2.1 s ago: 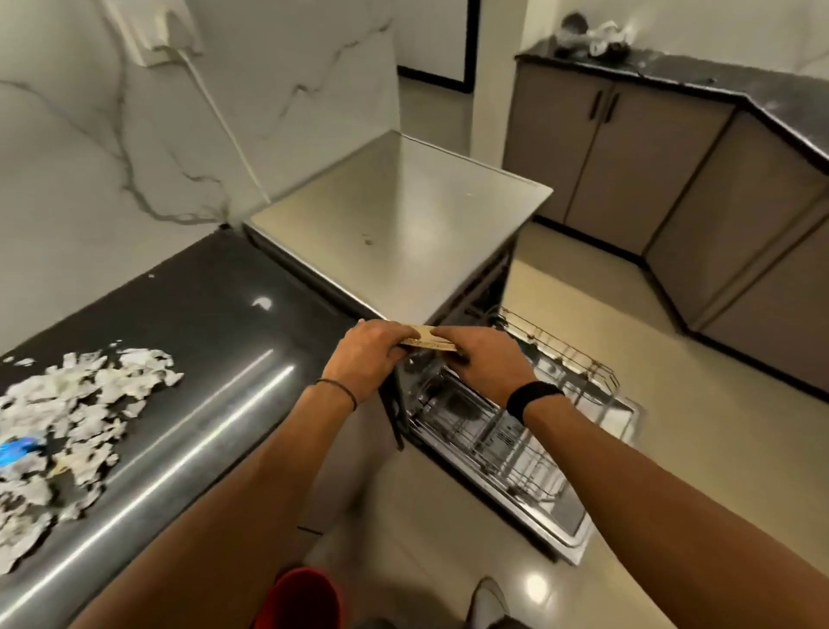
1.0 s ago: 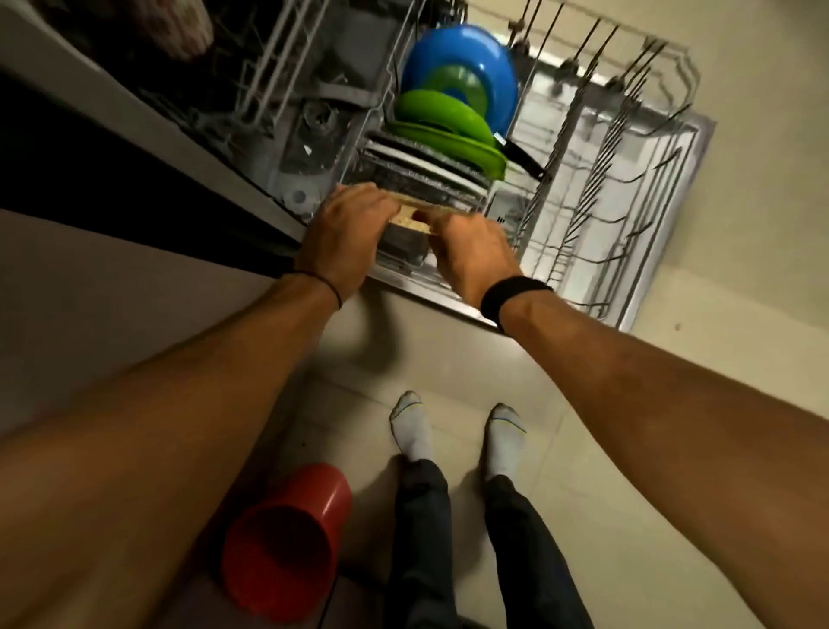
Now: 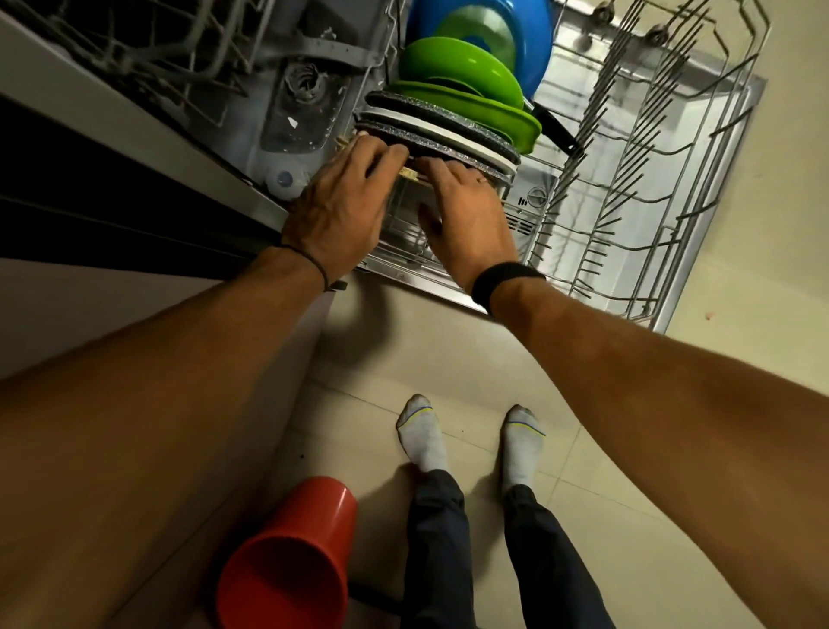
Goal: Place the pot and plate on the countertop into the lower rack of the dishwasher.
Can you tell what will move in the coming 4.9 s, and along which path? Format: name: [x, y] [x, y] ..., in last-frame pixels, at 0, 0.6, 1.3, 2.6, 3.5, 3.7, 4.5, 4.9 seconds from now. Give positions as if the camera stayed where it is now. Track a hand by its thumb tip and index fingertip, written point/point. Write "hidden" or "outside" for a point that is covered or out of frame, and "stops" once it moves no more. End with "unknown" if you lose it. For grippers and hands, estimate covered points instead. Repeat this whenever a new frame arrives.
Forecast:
round tan plate: [412, 172] [420, 164] [439, 167] stops
left hand: [376, 188]/[395, 153] [385, 222]/[396, 148] [494, 265]/[509, 69] unknown
right hand: [424, 215]/[423, 162] [451, 245]/[445, 163] [610, 243]/[620, 88] unknown

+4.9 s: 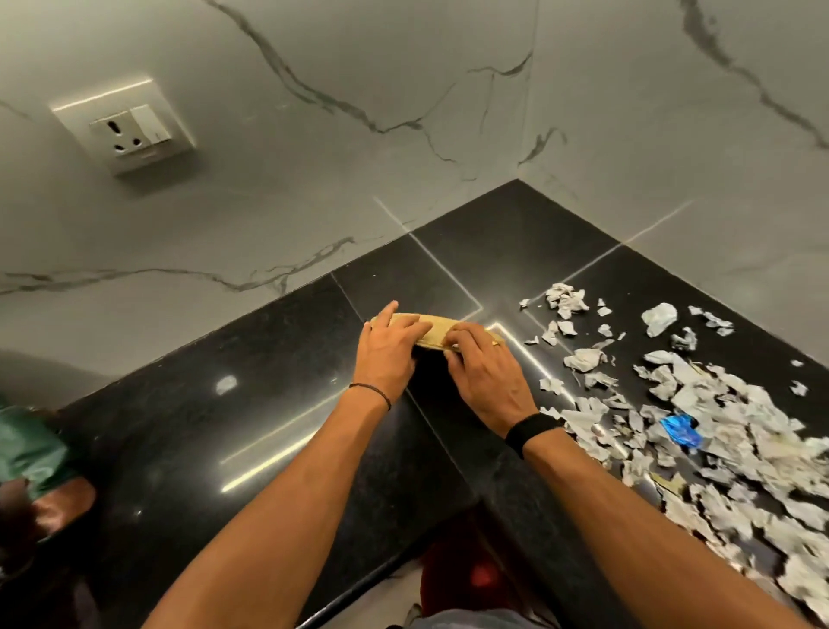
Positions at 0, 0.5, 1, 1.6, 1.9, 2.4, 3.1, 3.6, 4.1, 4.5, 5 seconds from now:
round tan plate: [435, 332] [525, 337] [706, 569] hidden hidden outside outside outside outside outside outside
left hand: [406, 348]/[427, 319] [499, 348]/[513, 337] [667, 564]/[692, 558] unknown
right hand: [452, 352]/[451, 344] [530, 382]/[538, 319] [695, 620]/[708, 593] unknown

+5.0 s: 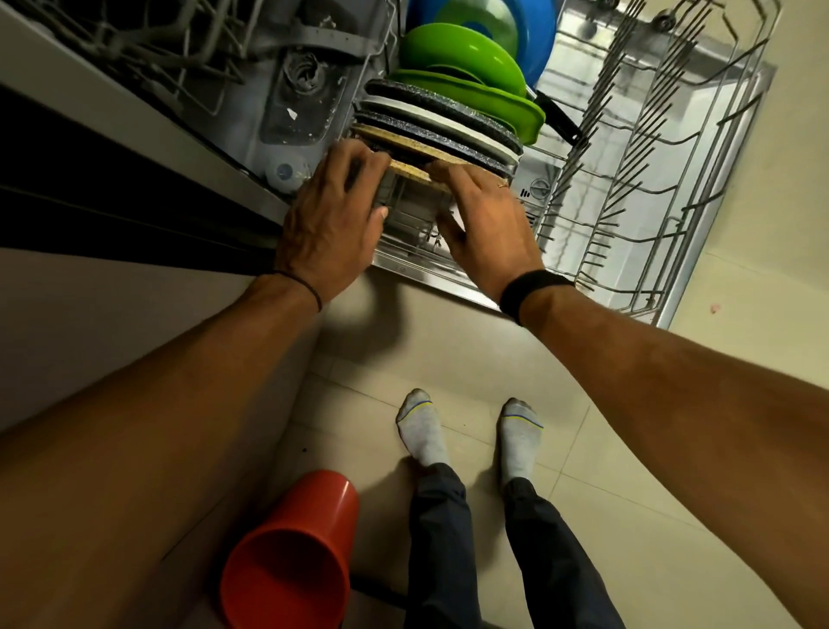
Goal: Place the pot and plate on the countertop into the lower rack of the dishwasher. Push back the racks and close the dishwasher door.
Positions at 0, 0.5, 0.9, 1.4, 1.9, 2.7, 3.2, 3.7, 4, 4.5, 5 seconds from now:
round tan plate: [412, 171] [414, 164] [436, 185] [436, 185] [436, 185] [436, 185] [436, 185] [436, 185] [436, 185] hidden hidden
lower wire dishwasher rack: [554, 143] [554, 143] [554, 143] [554, 143] [554, 143] [563, 122] [476, 85] [393, 43] [345, 28] [305, 16] [330, 31]
left hand: [382, 210]/[381, 166] [386, 240]/[393, 164] [433, 227]/[446, 148] [742, 171]/[736, 112] [815, 148]/[787, 139] [749, 169]/[749, 154] [635, 126]/[644, 111] [508, 81]/[524, 70] [440, 52]/[458, 38] [357, 16]/[377, 9] [412, 20]/[420, 16]
right hand: [444, 211]/[436, 165] [443, 236]/[438, 163] [499, 233]/[499, 161] [775, 132]/[772, 87] outside outside/[752, 114] [705, 14]/[651, 68] outside/[531, 23] outside/[462, 3] outside/[383, 1] outside

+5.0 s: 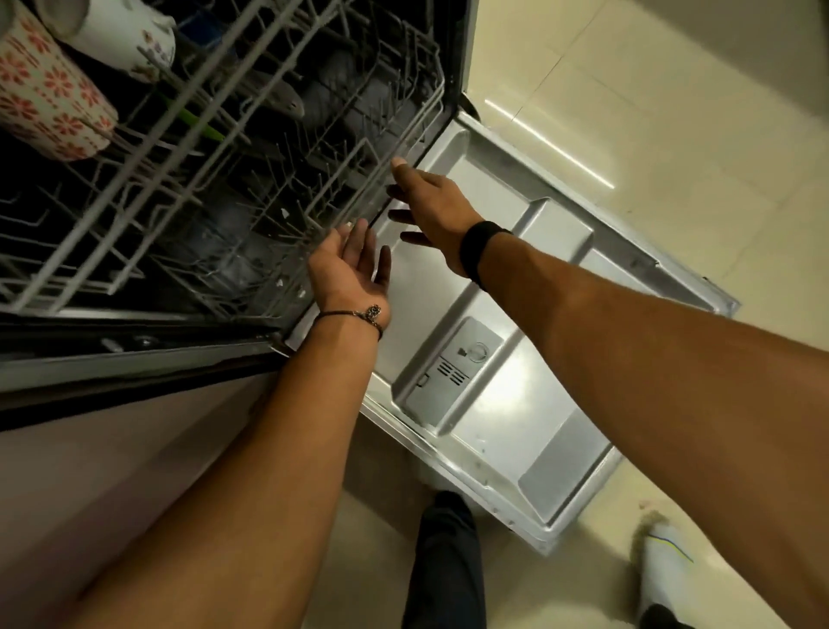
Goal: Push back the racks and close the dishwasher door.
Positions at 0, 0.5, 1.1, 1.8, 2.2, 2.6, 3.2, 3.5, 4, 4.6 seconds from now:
stainless steel dishwasher door: [512, 324] [512, 324] [512, 324] [500, 377] [505, 365] [543, 342] [496, 268] [446, 218] [345, 139] [321, 145]
left hand: [340, 234]/[357, 224] [576, 391]/[582, 359] [664, 493]/[663, 468] [597, 497]/[604, 459] [611, 512]/[623, 469] [717, 612]/[717, 527] outside unknown
right hand: [394, 162]/[391, 181] [715, 300]/[647, 309] [748, 422]/[702, 426] [679, 393]/[649, 396] [700, 401]/[668, 405] outside/[761, 437] outside unknown

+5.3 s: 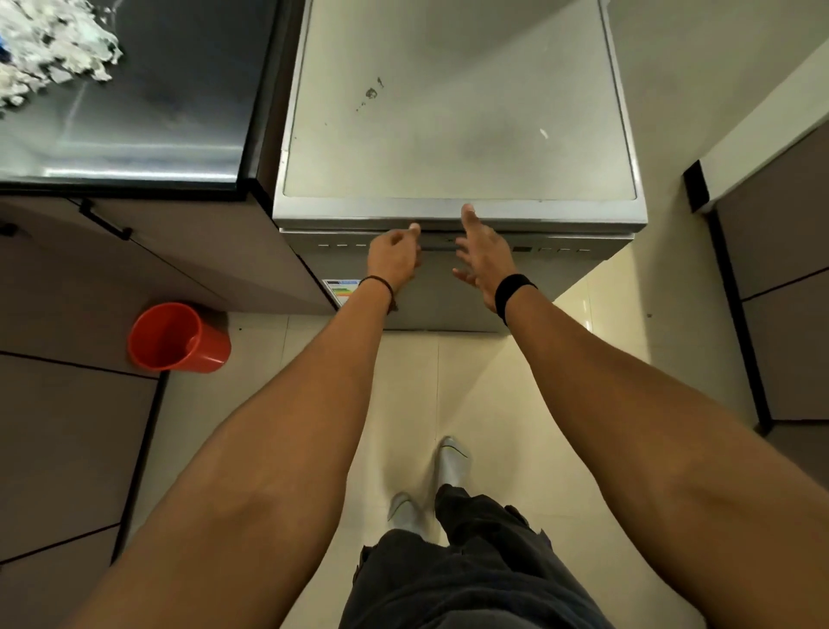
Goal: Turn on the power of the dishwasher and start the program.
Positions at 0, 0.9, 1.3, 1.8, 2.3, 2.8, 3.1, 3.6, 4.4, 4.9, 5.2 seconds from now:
left hand: [415, 224]/[422, 241] outside outside outside outside outside outside outside [286, 190]/[277, 140] [313, 267]/[312, 210] [317, 257]/[320, 204]
right hand: [465, 209]/[459, 228] outside outside outside outside outside outside outside [324, 200]/[347, 155] [379, 275]/[394, 214] [384, 278]/[390, 208]

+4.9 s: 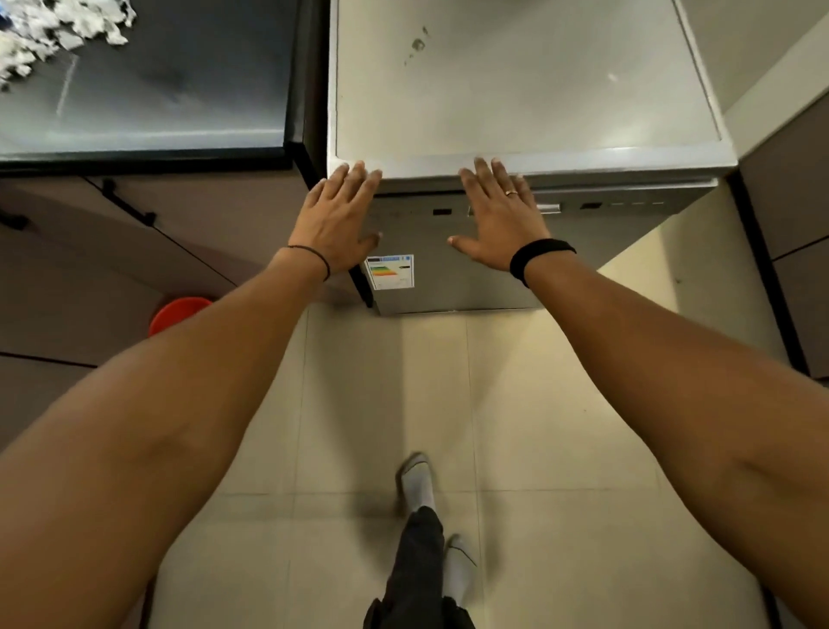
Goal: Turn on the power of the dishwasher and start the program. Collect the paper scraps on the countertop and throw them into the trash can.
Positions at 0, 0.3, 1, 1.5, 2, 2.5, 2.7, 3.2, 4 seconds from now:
left hand: [376, 234]/[374, 168] [374, 224]/[381, 162] [366, 202]/[374, 161] [386, 244]/[378, 164] [388, 243]/[379, 163] [398, 249]/[380, 165] [400, 246]/[382, 161] [383, 190]/[374, 121] outside
right hand: [452, 237]/[466, 167] [449, 243]/[458, 162] [437, 244]/[460, 162] [438, 246]/[461, 163] [433, 246]/[459, 164] [438, 249]/[458, 165] [440, 248]/[455, 160] [427, 180]/[435, 103] outside

